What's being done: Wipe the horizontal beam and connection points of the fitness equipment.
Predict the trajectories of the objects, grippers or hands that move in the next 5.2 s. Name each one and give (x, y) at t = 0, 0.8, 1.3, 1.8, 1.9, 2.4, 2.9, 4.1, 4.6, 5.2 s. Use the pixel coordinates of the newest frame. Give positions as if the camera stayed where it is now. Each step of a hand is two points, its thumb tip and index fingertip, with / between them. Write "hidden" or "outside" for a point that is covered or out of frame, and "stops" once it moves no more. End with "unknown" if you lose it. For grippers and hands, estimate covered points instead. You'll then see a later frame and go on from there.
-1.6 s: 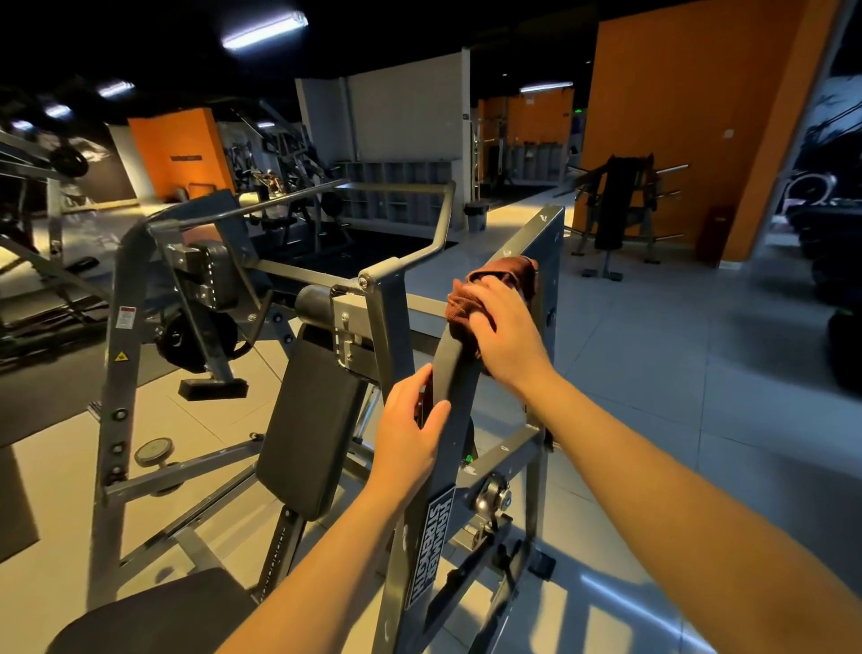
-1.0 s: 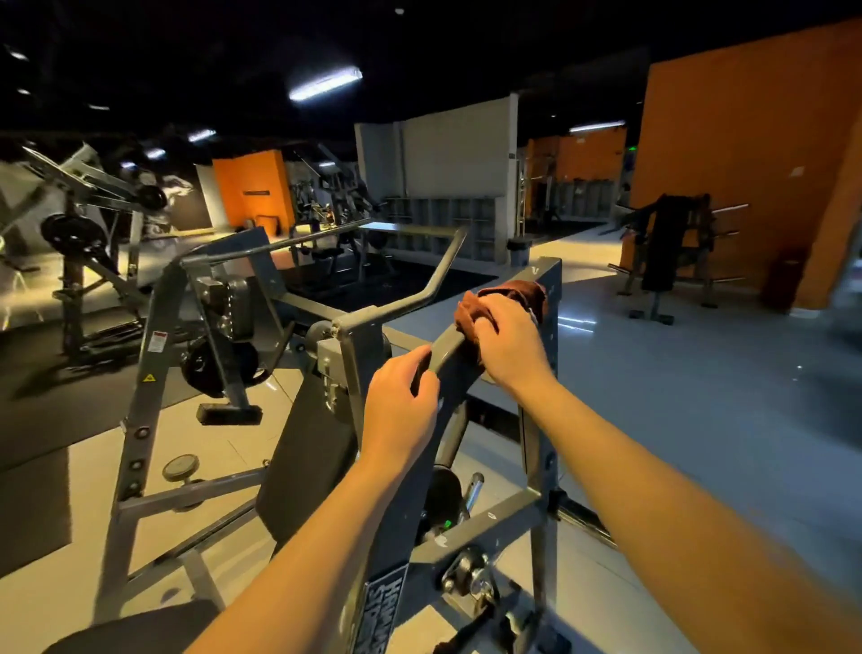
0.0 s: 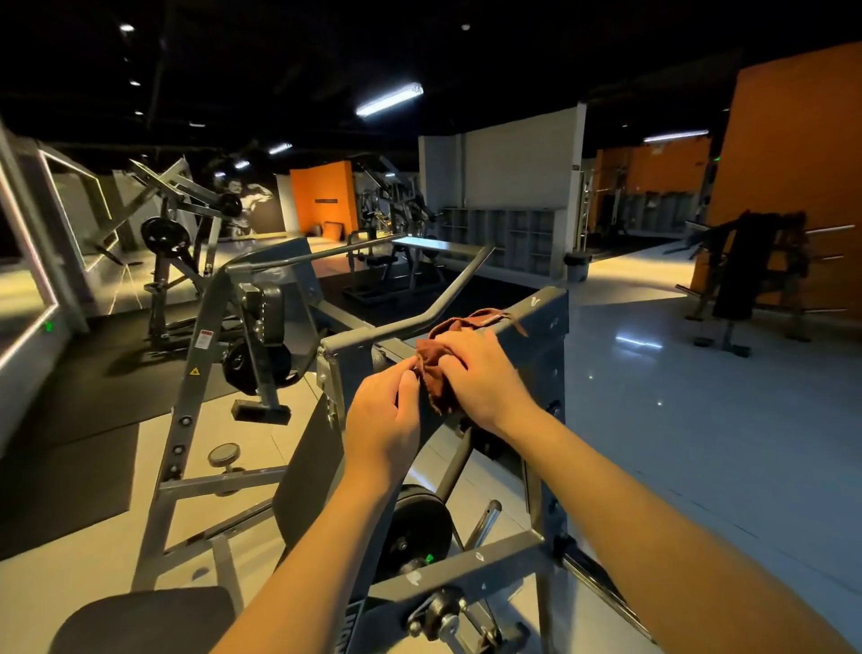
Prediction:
reddish-brown cleaning cloth: (442, 356) (457, 372) (445, 411) (470, 389) (495, 324) (524, 306) (515, 336) (528, 373) (579, 433) (553, 342)
left hand: (405, 370)/(431, 369) (398, 374)/(422, 370) (407, 377)/(426, 374) (427, 374)/(437, 363) (454, 358)/(454, 342) (518, 316)/(519, 327) (514, 314)/(515, 317) (533, 354)/(535, 338) (554, 376)/(557, 369) (512, 358)/(503, 326)
right hand: (446, 350)/(428, 352) (460, 341)/(445, 344) (451, 359)/(433, 357) (484, 344)/(463, 336) (505, 326)/(486, 324) (536, 307)/(513, 309) (526, 316)/(505, 314) (532, 352)/(517, 334) (584, 392)/(577, 370) (566, 312)/(560, 288)

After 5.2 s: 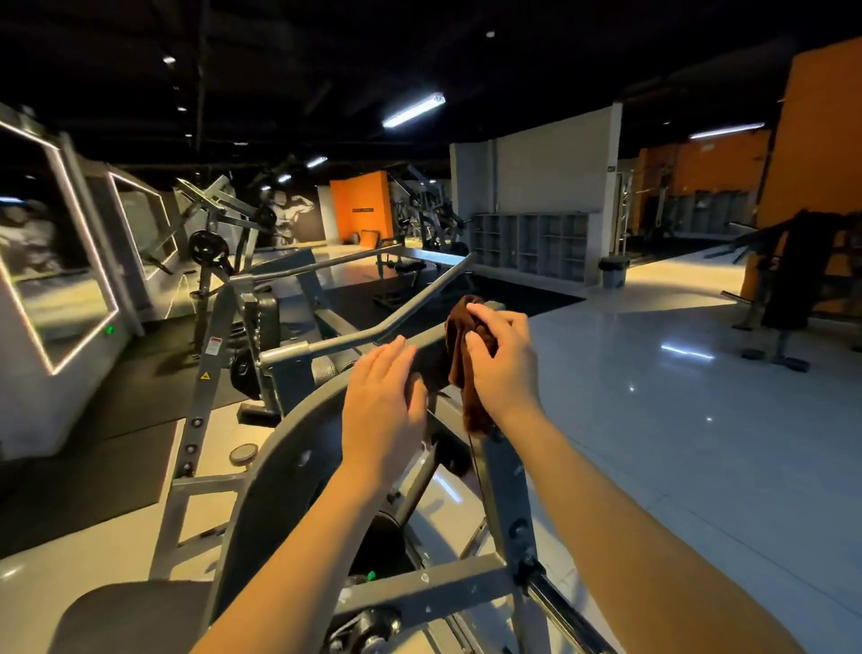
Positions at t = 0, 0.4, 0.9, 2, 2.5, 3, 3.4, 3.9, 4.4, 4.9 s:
reddish-brown cleaning cloth: (466, 361) (435, 395) (482, 364) (476, 376) (456, 399) (408, 408) (383, 420) (387, 425) (380, 407) (366, 413)
left hand: (418, 377)/(413, 344) (408, 372)/(409, 352) (452, 388)/(443, 346) (451, 379)/(444, 349) (374, 394)/(362, 361) (358, 412)/(358, 378) (349, 427)/(347, 387) (347, 425)/(347, 388) (346, 425)/(348, 389) (314, 447)/(318, 407)
right hand: (478, 330)/(476, 305) (415, 349)/(396, 339) (489, 354)/(486, 336) (494, 349)/(493, 333) (472, 365)/(472, 345) (429, 382)/(431, 360) (406, 399)/(405, 375) (413, 388)/(415, 368) (394, 392)/(397, 371) (380, 403)/(383, 379)

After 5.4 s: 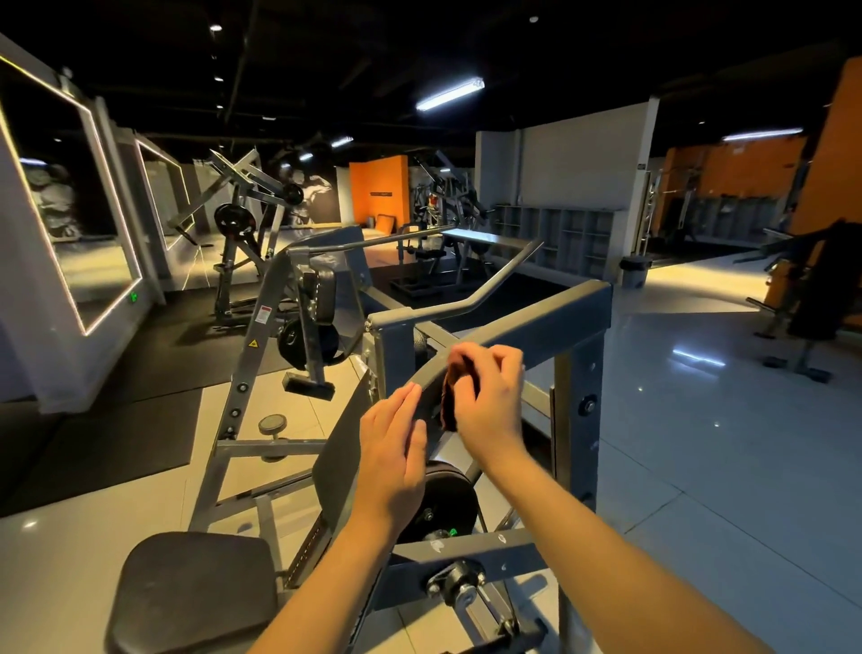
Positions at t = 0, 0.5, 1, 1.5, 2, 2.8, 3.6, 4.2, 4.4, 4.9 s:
reddish-brown cleaning cloth: (453, 386) (447, 409) (437, 449) (426, 449) (424, 438) (354, 472) (403, 517) (377, 506) (358, 563) (360, 577)
left hand: (421, 423)/(418, 390) (400, 456)/(391, 418) (398, 469)/(387, 428) (379, 472)/(385, 427) (375, 464)/(389, 426) (344, 459)/(356, 441) (332, 539)/(350, 503) (334, 542)/(349, 507) (337, 544)/(352, 510) (341, 536)/(355, 503)
right hand: (465, 371)/(457, 350) (459, 397)/(454, 374) (456, 418)/(459, 394) (453, 426)/(457, 403) (438, 425)/(445, 399) (355, 453)/(361, 431) (424, 490)/(428, 462) (397, 484)/(400, 461) (374, 523)/(372, 502) (374, 537)/(376, 514)

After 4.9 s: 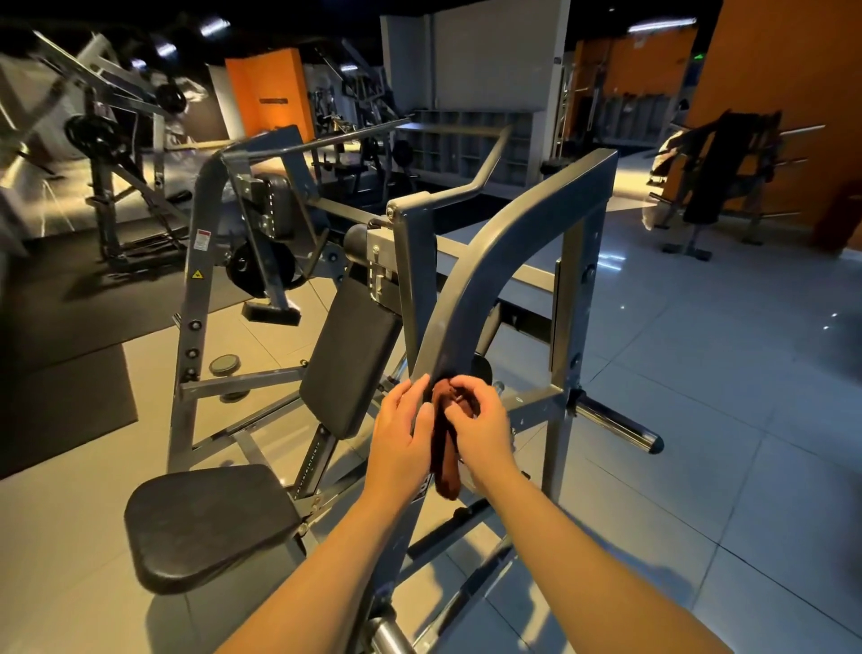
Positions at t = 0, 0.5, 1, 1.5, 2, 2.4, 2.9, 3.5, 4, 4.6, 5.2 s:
reddish-brown cleaning cloth: (446, 432) (439, 439) (411, 433) (393, 442) (395, 413) (406, 393) (409, 400) (403, 412) (362, 489) (363, 483) (367, 473)
left hand: (426, 401)/(426, 374) (420, 421)/(414, 392) (394, 420)/(401, 395) (381, 415)/(396, 391) (377, 408)/(394, 382) (380, 403)/(394, 379) (382, 404)/(401, 383) (367, 416)/(392, 403) (362, 454)/(390, 442) (358, 448)/(386, 436) (364, 441)/(387, 422)
right hand: (449, 399)/(448, 379) (445, 405)/(443, 388) (411, 396)/(409, 386) (400, 399)/(403, 388) (403, 380)/(408, 367) (419, 358)/(427, 346) (426, 368)/(434, 355) (426, 393)/(439, 380) (386, 466)/(394, 454) (385, 456)/(393, 444) (386, 439)/(392, 426)

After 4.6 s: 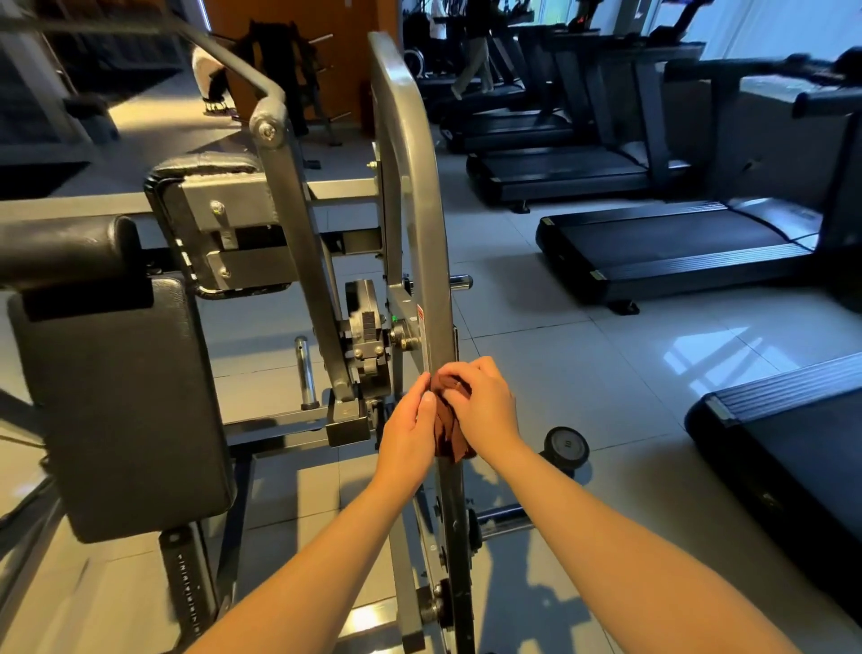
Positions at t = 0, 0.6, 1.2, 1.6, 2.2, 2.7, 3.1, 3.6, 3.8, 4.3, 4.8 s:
reddish-brown cleaning cloth: (448, 417) (449, 403) (449, 305) (455, 359) (461, 362) (441, 295) (441, 326) (452, 377) (453, 377) (451, 409) (428, 461)
left hand: (427, 394)/(429, 369) (432, 380)/(428, 353) (436, 339)/(422, 315) (432, 344)/(421, 320) (444, 358)/(428, 328) (441, 284)/(418, 255) (447, 332)/(427, 298) (451, 383)/(452, 351) (450, 369)/(443, 338) (454, 409)/(452, 375) (419, 441)/(419, 414)
right hand: (447, 379)/(439, 369) (439, 365)/(429, 355) (452, 271)/(439, 258) (439, 329)/(425, 320) (448, 323)/(432, 314) (459, 288)/(449, 278) (457, 321)/(449, 306) (464, 354)/(456, 336) (464, 349)/(457, 331) (465, 386)/(457, 362) (474, 432)/(459, 415)

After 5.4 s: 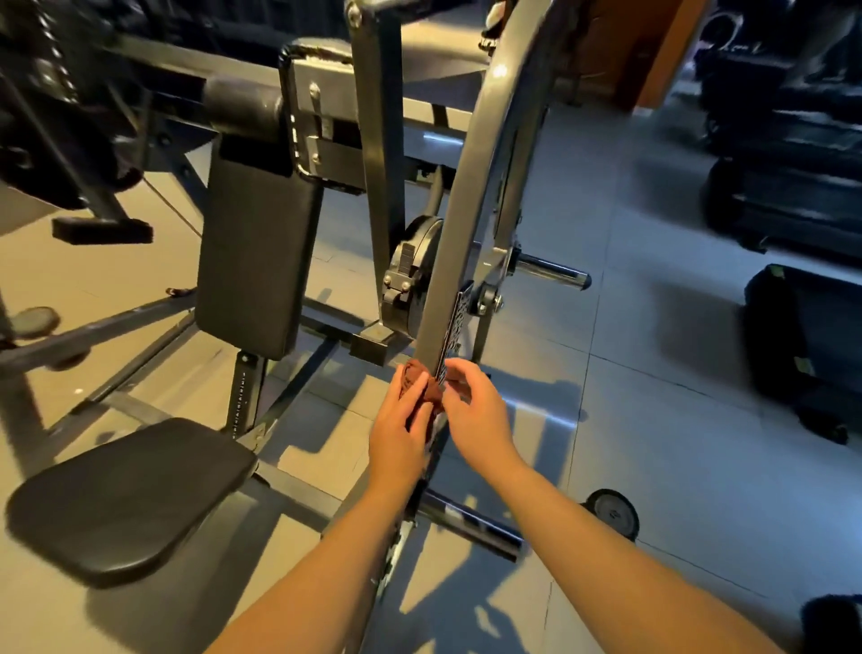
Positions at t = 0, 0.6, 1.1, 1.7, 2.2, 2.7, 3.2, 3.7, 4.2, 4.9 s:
reddish-brown cleaning cloth: (424, 390) (420, 404) (417, 412) (438, 384) (414, 362) (409, 369) (403, 417) (400, 420) (397, 432) (399, 409)
left hand: (426, 406)/(424, 370) (424, 414)/(416, 378) (421, 423)/(415, 387) (415, 389)/(431, 372) (390, 371)/(413, 354) (382, 377)/(406, 371) (374, 410)/(395, 397) (379, 415)/(398, 405) stops
right hand: (451, 390)/(442, 365) (448, 384)/(441, 366) (446, 394)/(437, 384) (430, 382)/(430, 354) (414, 353)/(421, 339) (418, 363)/(440, 342) (412, 417)/(429, 398) (407, 411)/(421, 398) (405, 425)/(416, 410) (396, 413)/(407, 394)

